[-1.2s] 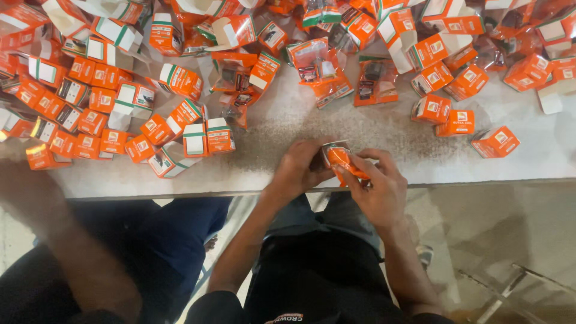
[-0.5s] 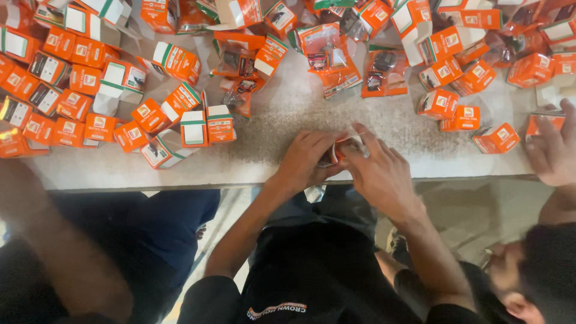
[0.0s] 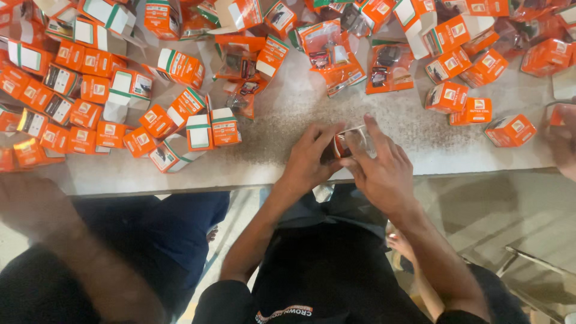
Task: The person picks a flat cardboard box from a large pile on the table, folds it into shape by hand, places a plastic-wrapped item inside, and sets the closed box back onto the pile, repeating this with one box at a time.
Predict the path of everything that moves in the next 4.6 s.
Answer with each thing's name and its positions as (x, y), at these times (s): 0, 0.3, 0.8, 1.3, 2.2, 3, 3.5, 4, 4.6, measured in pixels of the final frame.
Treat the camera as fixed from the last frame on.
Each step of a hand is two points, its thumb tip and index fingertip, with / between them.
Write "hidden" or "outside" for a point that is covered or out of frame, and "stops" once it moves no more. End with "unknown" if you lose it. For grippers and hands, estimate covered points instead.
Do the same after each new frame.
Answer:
small orange cardboard box: (349, 144) (345, 142) (339, 142) (332, 145) (330, 142) (328, 145) (417, 85) stops
orange plastic-wrapped item: (325, 46) (325, 46) (325, 46) (325, 46) (325, 46) (325, 46) (322, 30) (298, 73) (371, 132)
left hand: (348, 163)/(343, 124) (343, 160)/(331, 131) (335, 161)/(337, 141) (330, 158)/(324, 150) (328, 157)/(334, 145) (332, 166)/(331, 156) (318, 54)/(327, 39) (327, 75)/(326, 59) (383, 29)/(383, 23)
right hand: (342, 161)/(349, 135) (337, 171)/(347, 137) (341, 166)/(341, 143) (347, 157)/(353, 157) (341, 160)/(341, 137) (340, 163)/(336, 152) (384, 130)/(400, 109) (335, 132)/(364, 89) (356, 134)/(358, 119)

